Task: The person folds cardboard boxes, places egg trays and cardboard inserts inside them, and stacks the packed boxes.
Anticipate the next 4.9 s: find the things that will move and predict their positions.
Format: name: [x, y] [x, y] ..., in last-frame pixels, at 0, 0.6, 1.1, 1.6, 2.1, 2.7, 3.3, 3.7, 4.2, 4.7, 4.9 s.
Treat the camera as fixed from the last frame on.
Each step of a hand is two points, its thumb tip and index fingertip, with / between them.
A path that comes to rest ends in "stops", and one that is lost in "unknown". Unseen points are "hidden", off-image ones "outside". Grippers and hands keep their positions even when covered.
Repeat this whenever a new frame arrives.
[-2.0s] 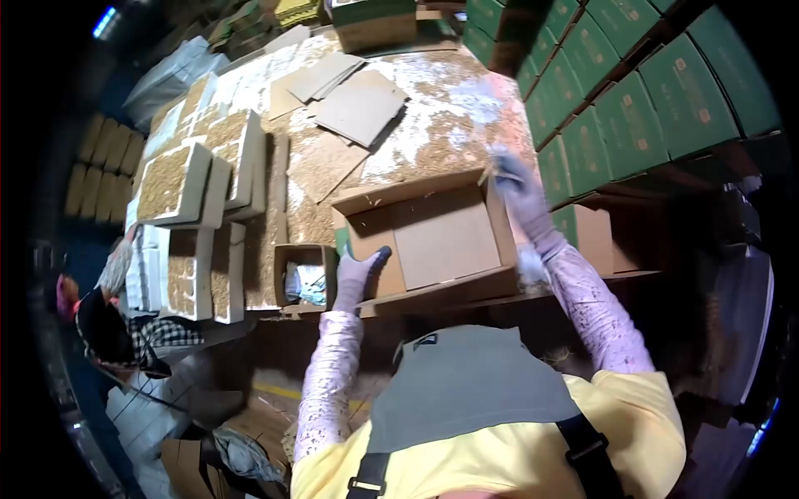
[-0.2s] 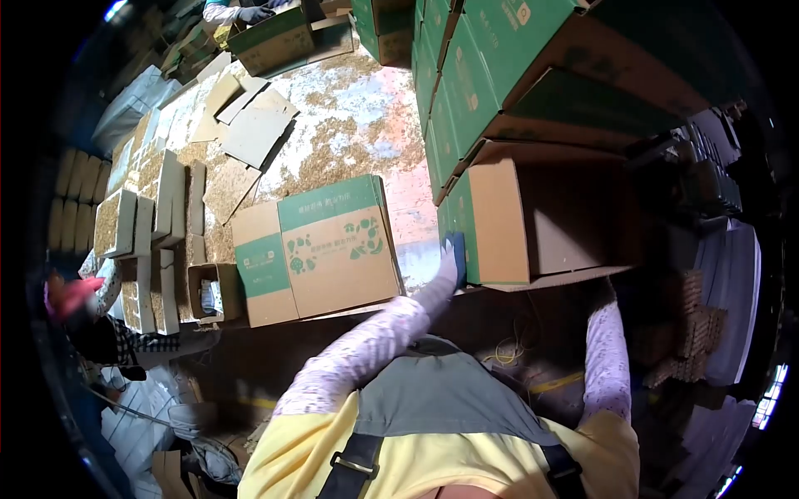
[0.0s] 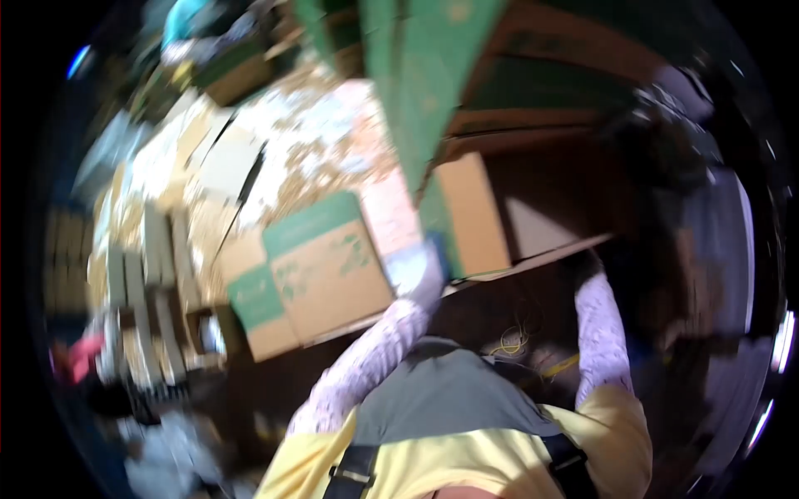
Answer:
green and brown cardboard box: [524, 212] [507, 206] stops
green and brown cardboard box: [306, 274] [309, 276] [277, 297] [302, 282] [306, 296] [251, 260] [299, 264] [326, 262] [315, 260] [307, 319] [314, 313]
white foam egg tray with husks: [106, 276] [106, 276] [106, 276] [106, 276] [106, 276] [106, 276] [103, 279] [123, 269] [119, 281] [264, 242] [276, 248]
left hand: [438, 245]/[430, 235] [277, 335]/[278, 318] [207, 308]/[200, 302] [288, 298]/[282, 285] [276, 273]/[253, 214] [246, 317]/[252, 307] [98, 295]/[101, 299] [91, 311]/[99, 303] [104, 337]/[109, 327] [178, 305]/[194, 289] [199, 298]/[207, 280]
right hand: [608, 205]/[590, 205] [420, 303]/[414, 310] [274, 206]/[302, 207] [322, 316]/[332, 300] [299, 287]/[317, 271] [295, 305]/[300, 282] [317, 239]/[331, 204] [339, 235]/[355, 221] [327, 228]/[340, 220] [335, 227]/[334, 217] [349, 219]/[342, 213]

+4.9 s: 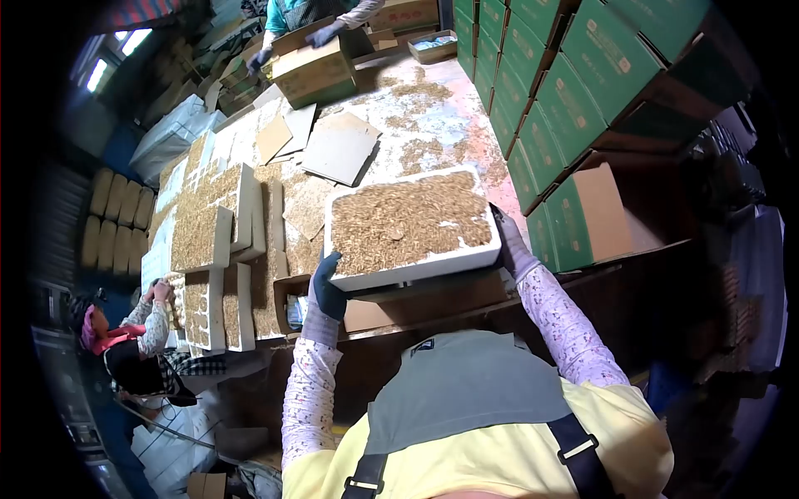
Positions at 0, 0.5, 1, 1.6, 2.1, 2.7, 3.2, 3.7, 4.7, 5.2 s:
green and brown cardboard box: [424, 299] [431, 246] [453, 247] [441, 249] [420, 296] [423, 250] [424, 254] [424, 254] [414, 252] [433, 254]
white foam egg tray with husks: [412, 227] [423, 252] [423, 252] [423, 252] hidden hidden hidden hidden hidden hidden
white foam egg tray with husks: [200, 237] [200, 237] [192, 241] [224, 271] [408, 231] [416, 248] [416, 248] [416, 248] hidden hidden
flat cardboard insert sheet: [340, 150] [340, 150] [340, 150] [340, 150] [340, 150] [340, 150] [335, 149] [346, 151] [389, 255] [435, 247]
left hand: [332, 258]/[340, 244] [366, 275]/[361, 271] [211, 226]/[224, 225] [209, 332]/[213, 312] [325, 240]/[338, 228] [360, 249]/[350, 238] [288, 297]/[280, 294] [285, 303]/[283, 302] [339, 247]/[345, 245] [369, 244]/[363, 240]
right hand: [485, 210]/[476, 205] [494, 210]/[489, 206] [490, 208]/[491, 206] [485, 208]/[483, 204] [489, 209]/[483, 204] [414, 177]/[420, 158] [345, 184]/[341, 156] [353, 157]/[348, 144] [398, 231]/[396, 209] [469, 230]/[477, 227]

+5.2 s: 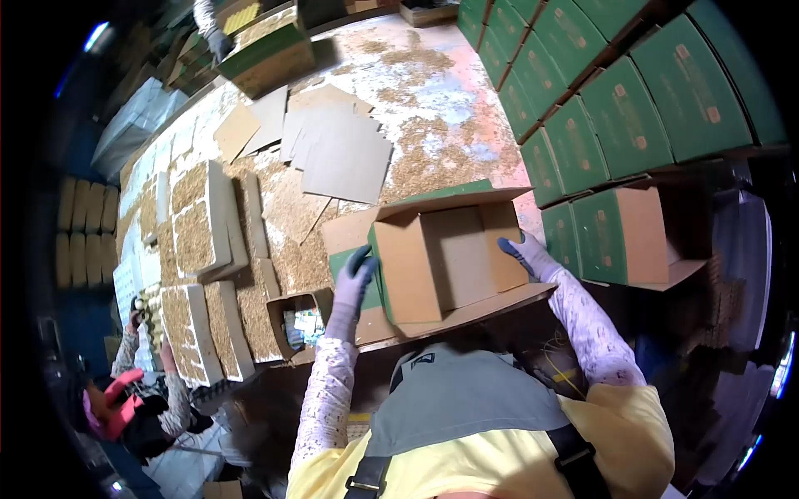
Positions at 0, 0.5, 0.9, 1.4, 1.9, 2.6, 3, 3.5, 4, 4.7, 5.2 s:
green and brown cardboard box: [630, 235] [630, 235] [616, 209] [642, 238] [601, 239] stops
green and brown cardboard box: [449, 259] [443, 219] [539, 207] [574, 203] [686, 197] [684, 221] stops
green and brown cardboard box: [350, 256] [350, 256] [350, 256] [350, 256] [350, 256] [350, 256] [350, 256] [417, 267] [418, 263] [413, 241] [413, 222]
flat cardboard insert sheet: [456, 256] [427, 244] [508, 213] [526, 196] [653, 169] hidden hidden hidden hidden hidden hidden
left hand: [381, 260]/[369, 249] [413, 306]/[425, 301] [479, 311]/[482, 306] [512, 294]/[512, 290] [595, 194]/[599, 184] [391, 356]/[387, 321] [391, 346]/[381, 319] [387, 349]/[375, 318] [382, 325]/[375, 301] [398, 226]/[386, 171] [371, 300]/[347, 276]
right hand: [499, 241]/[501, 231] [727, 299]/[713, 274] [683, 226]/[677, 218] [698, 251]/[688, 237] [694, 256]/[687, 239] [546, 309]/[543, 306] [496, 286]/[511, 280] [508, 278]/[519, 271] [498, 170]/[516, 192] [452, 306]/[463, 269] [492, 263]/[498, 242]

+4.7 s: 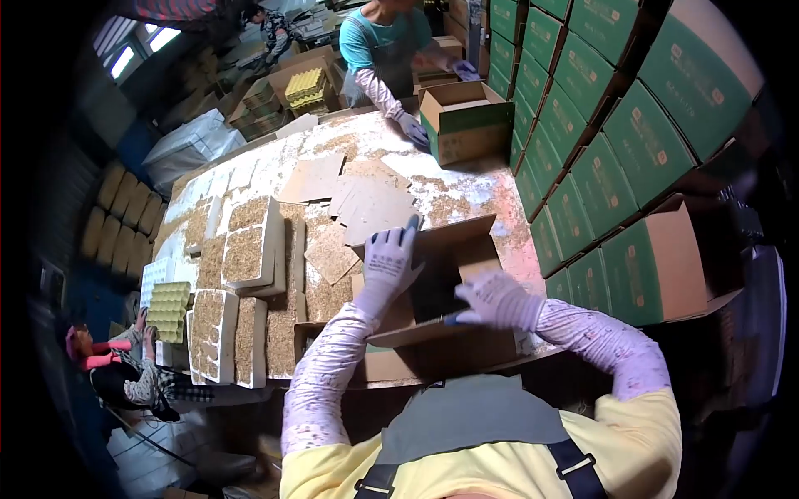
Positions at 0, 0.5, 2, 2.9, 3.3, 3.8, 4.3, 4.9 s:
green and brown cardboard box: [431, 287] [433, 274] [450, 303] [437, 351] [440, 301] [458, 300] [448, 299] [449, 335]
white foam egg tray with husks: [212, 334] [212, 334] [216, 357] [430, 289] [436, 306] [436, 306] [436, 306] hidden
white foam egg tray with husks: [250, 342] [250, 342] [250, 342] [250, 342] [250, 342] [243, 340] [294, 330] [433, 298]
left hand: [419, 263]/[416, 220] [390, 317]/[375, 296] [217, 396]/[220, 387] [381, 302]/[374, 280] [382, 315]/[379, 305] [230, 375]/[236, 370] [262, 383]/[268, 365] [388, 305]/[377, 291]
right hand: [453, 323]/[466, 302] [493, 308]/[500, 294] [487, 281]/[495, 273] [505, 274]/[496, 274] [507, 276]/[500, 274] [503, 272]/[498, 272] [504, 274]/[496, 278] [523, 280]/[511, 283]

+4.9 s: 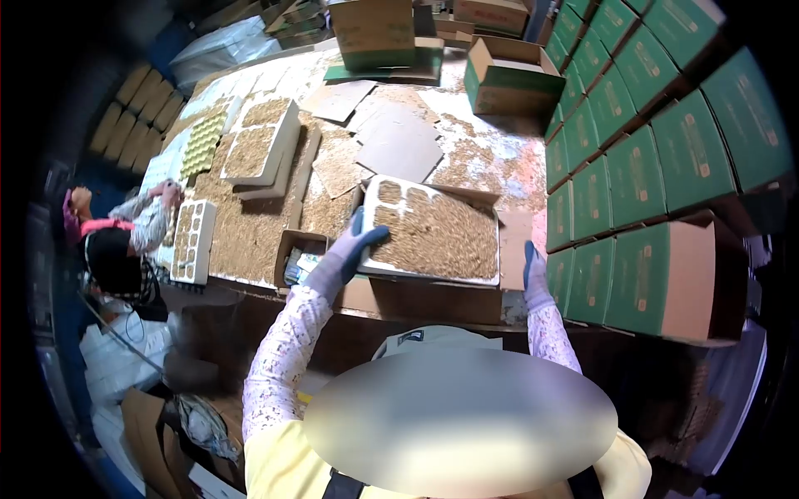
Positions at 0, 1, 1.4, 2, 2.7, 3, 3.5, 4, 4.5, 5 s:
green and brown cardboard box: [437, 281] [470, 251] [470, 251] [443, 249] [454, 232] [439, 163] [575, 210] [731, 260] [733, 277] [733, 277]
green and brown cardboard box: [360, 296] [360, 296] [360, 296] [360, 296] [360, 296] [360, 296] [360, 296] [360, 296] [360, 296] [419, 253]
white foam egg tray with husks: [432, 232] [435, 246] [435, 246] hidden hidden hidden [677, 213] hidden hidden hidden
flat cardboard insert sheet: [399, 147] [392, 152] [405, 146] [420, 230] [462, 213] [397, 171] [561, 225] [750, 266] hidden hidden
left hand: [383, 223]/[376, 209] [305, 248]/[297, 248] [346, 210]/[345, 202] [374, 218]/[368, 216] [373, 221]/[389, 232] [390, 245]/[412, 245] [497, 288]/[505, 275] [679, 250]/[665, 202] [562, 300]/[561, 260] [378, 314]/[378, 277]
right hand: [528, 245]/[515, 244] [413, 162]/[418, 137] [445, 147]/[448, 138] [430, 235]/[425, 213] [525, 221]/[516, 218] [673, 330]/[661, 261] [718, 322]/[722, 313] [719, 330]/[723, 322] [687, 351]/[690, 331] [481, 298]/[506, 299]

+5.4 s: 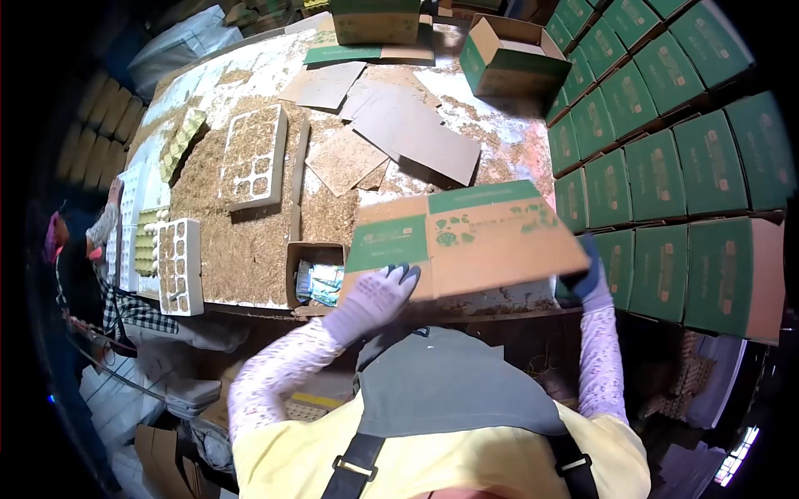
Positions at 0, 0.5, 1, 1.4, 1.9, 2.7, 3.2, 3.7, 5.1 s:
green and brown cardboard box: [459, 243] [466, 258] [460, 250] [447, 246] [443, 272] [437, 257] [454, 237] [444, 242] [447, 265]
white foam egg tray with husks: [266, 262] [266, 262] [266, 262] [266, 262] [266, 262] [253, 264] [374, 222] [441, 241] [441, 269]
white foam egg tray with husks: [255, 157] [255, 157] [255, 157] [255, 157] [255, 157] [255, 157] [255, 157] [255, 157] [401, 201]
left hand: [402, 296]/[413, 271] [420, 251]/[399, 258] [470, 211]/[486, 170] [452, 297]/[456, 243] [394, 273]/[373, 238] [236, 292]/[225, 293] [281, 270]/[303, 247] [391, 242]/[367, 215] [301, 253]/[305, 236]
right hand: [588, 236]/[560, 236] [564, 213]/[571, 225] [479, 309]/[480, 264] [550, 266]/[557, 258] [482, 327]/[480, 299] [525, 255]/[535, 241] [510, 220]/[507, 209] stops

